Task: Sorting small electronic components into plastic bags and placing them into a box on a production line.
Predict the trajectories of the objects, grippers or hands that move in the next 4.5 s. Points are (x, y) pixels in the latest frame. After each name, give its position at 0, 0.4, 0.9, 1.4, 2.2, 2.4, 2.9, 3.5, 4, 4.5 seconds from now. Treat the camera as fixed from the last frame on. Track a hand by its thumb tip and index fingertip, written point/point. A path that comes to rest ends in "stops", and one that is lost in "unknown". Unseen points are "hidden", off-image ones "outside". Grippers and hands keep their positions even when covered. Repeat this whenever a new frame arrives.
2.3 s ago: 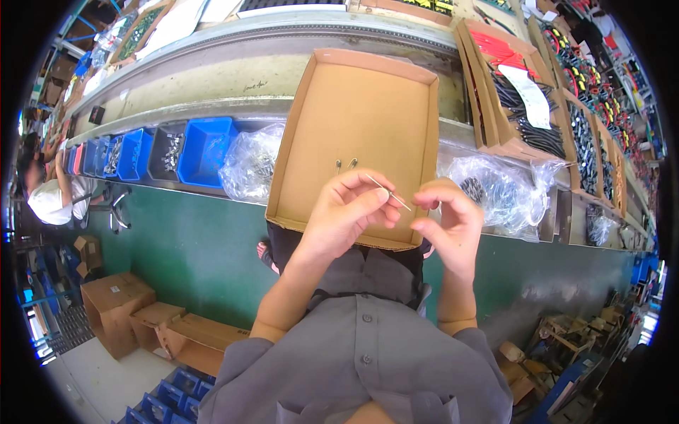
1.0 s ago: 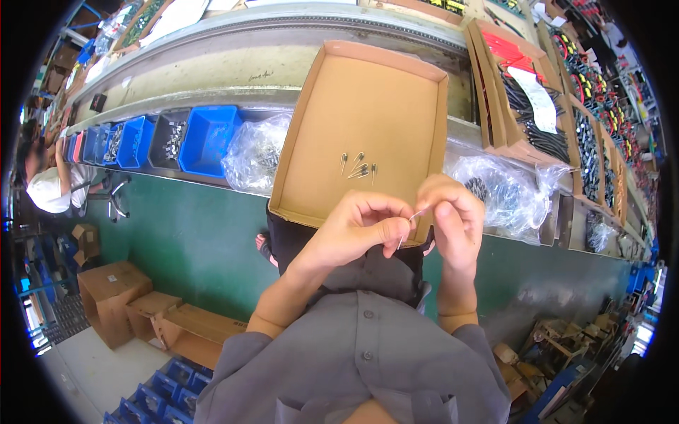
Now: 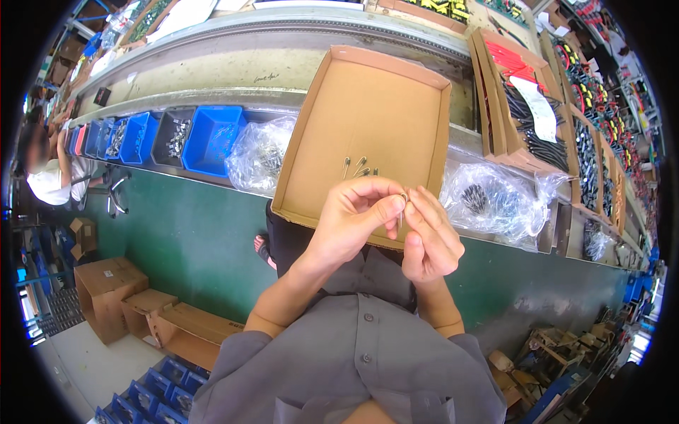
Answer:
small black diode with wire leads: (405, 200) (401, 197) (362, 172) hidden hidden hidden hidden hidden hidden hidden
small black diode with wire leads: hidden hidden hidden (475, 199) (427, 225) (423, 221) (421, 231) (409, 207) (405, 197) (404, 194)
left hand: (397, 197)/(405, 193) (393, 190)/(396, 190) (360, 172)/(357, 167) (365, 176)/(367, 169) (422, 216)/(428, 224) (418, 218)/(420, 224) (415, 234)/(421, 229) (403, 206)/(411, 210) (395, 194)/(405, 191) (392, 193)/(401, 187)
right hand: (414, 224)/(407, 203) (445, 214)/(435, 195) (486, 208)/(487, 203) (478, 203)/(481, 199) (418, 243)/(430, 246) (419, 239)/(429, 239) (427, 219)/(423, 219) (452, 210)/(424, 200) (419, 226)/(414, 198) (416, 222)/(409, 200)

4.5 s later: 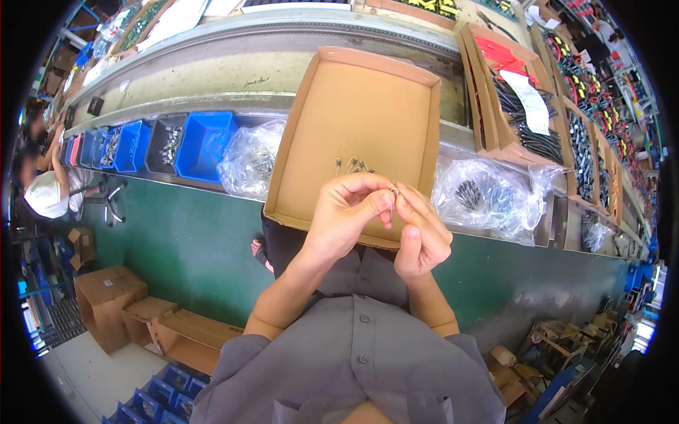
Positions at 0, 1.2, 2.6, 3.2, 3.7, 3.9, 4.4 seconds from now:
small black diode with wire leads: (395, 193) (360, 171) hidden hidden hidden hidden hidden
small black diode with wire leads: hidden hidden (422, 244) (400, 212) (368, 189) (365, 182) (365, 177)
left hand: (383, 192)/(392, 186) (357, 172)/(356, 165) (421, 246)/(421, 241) (393, 216)/(399, 213) (358, 186)/(371, 180) (356, 182)/(366, 176) (362, 178)/(363, 176)
right hand: (408, 220)/(400, 198) (472, 177)/(473, 179) (427, 229)/(425, 225) (434, 192)/(409, 203) (385, 216)/(377, 192) (377, 211)/(370, 187) (456, 191)/(444, 175)

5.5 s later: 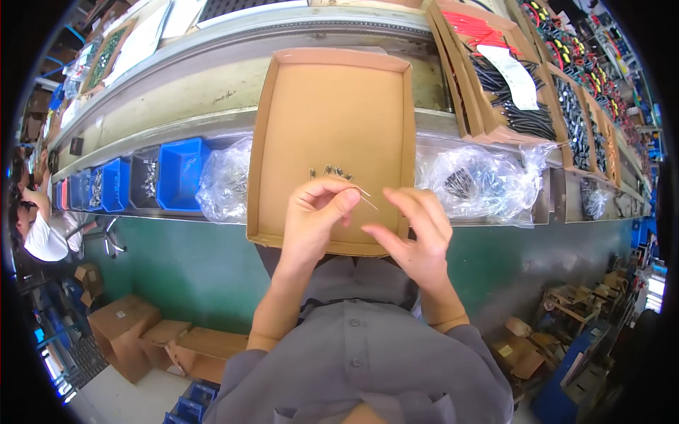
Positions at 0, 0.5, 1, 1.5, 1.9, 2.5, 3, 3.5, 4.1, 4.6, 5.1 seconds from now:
small black diode with wire leads: (359, 193) (368, 194) (357, 193) (331, 183) hidden hidden hidden hidden hidden hidden hidden
small black diode with wire leads: hidden hidden hidden hidden (467, 190) (393, 217) (390, 224) (377, 209) (372, 200) (373, 198) (327, 179)
left hand: (352, 190)/(355, 189) (363, 193)/(364, 194) (352, 191)/(350, 190) (324, 185)/(319, 181) (324, 182)/(321, 178) (384, 216)/(390, 206) (383, 225)/(390, 220) (372, 213)/(381, 206) (361, 203)/(372, 195) (365, 199)/(371, 192) (323, 179)/(320, 176)
right hand: (386, 212)/(398, 192) (377, 203)/(385, 195) (397, 209)/(404, 195) (469, 187)/(470, 183) (470, 193)/(472, 190) (396, 230)/(403, 228) (391, 212)/(389, 201) (403, 204)/(388, 195) (389, 229)/(382, 201) (400, 219)/(388, 196) (487, 183)/(485, 177)

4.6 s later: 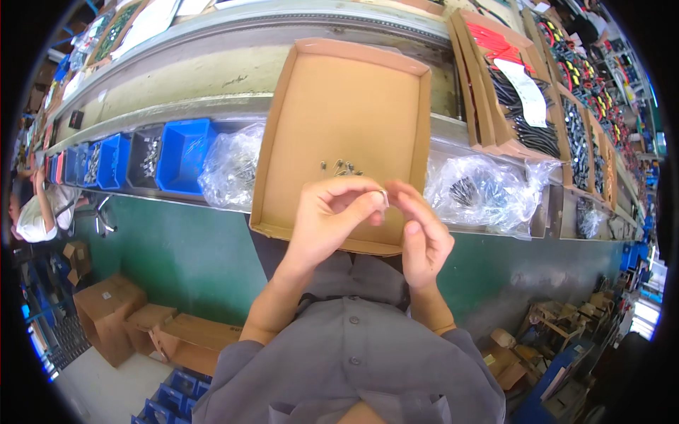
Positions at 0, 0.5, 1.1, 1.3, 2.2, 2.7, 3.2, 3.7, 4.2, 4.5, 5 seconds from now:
small black diode with wire leads: (384, 197) (334, 174) hidden hidden hidden hidden hidden hidden hidden hidden hidden
small black diode with wire leads: hidden hidden hidden (472, 201) (392, 235) (383, 230) (368, 194) (367, 189) (356, 183) (336, 176) hidden
left hand: (375, 198)/(382, 191) (330, 174)/(326, 171) (333, 177)/(331, 174) (336, 176)/(334, 174) (387, 242)/(390, 235) (383, 236)/(385, 234) (363, 191)/(370, 189) (360, 185)/(367, 183) (349, 175)/(351, 175) (333, 175)/(329, 173) (330, 172)/(325, 168)
right hand: (408, 220)/(398, 196) (488, 192)/(486, 186) (468, 198)/(469, 198) (477, 204)/(478, 203) (404, 226)/(403, 221) (396, 220)/(390, 215) (404, 212)/(387, 186) (381, 225)/(370, 192) (470, 205)/(475, 179) (483, 195)/(482, 187) (462, 188)/(462, 188)

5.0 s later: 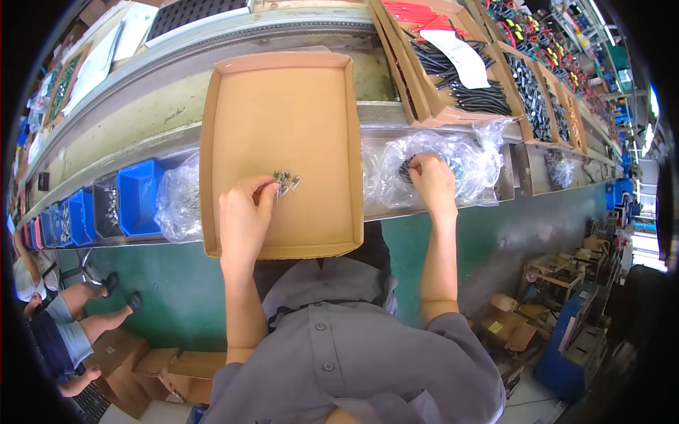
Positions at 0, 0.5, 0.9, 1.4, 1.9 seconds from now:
small black diode with wire leads: hidden (415, 172) (372, 224) (329, 246) (332, 217)
left hand: (272, 184)/(268, 181) (275, 186)/(274, 181) (325, 224)/(327, 214) (323, 249)/(327, 242) (327, 223)/(332, 214)
right hand: (417, 168)/(417, 169) (422, 171)/(424, 168) (397, 226)/(397, 219) (345, 242)/(335, 236) (335, 211)/(322, 179)

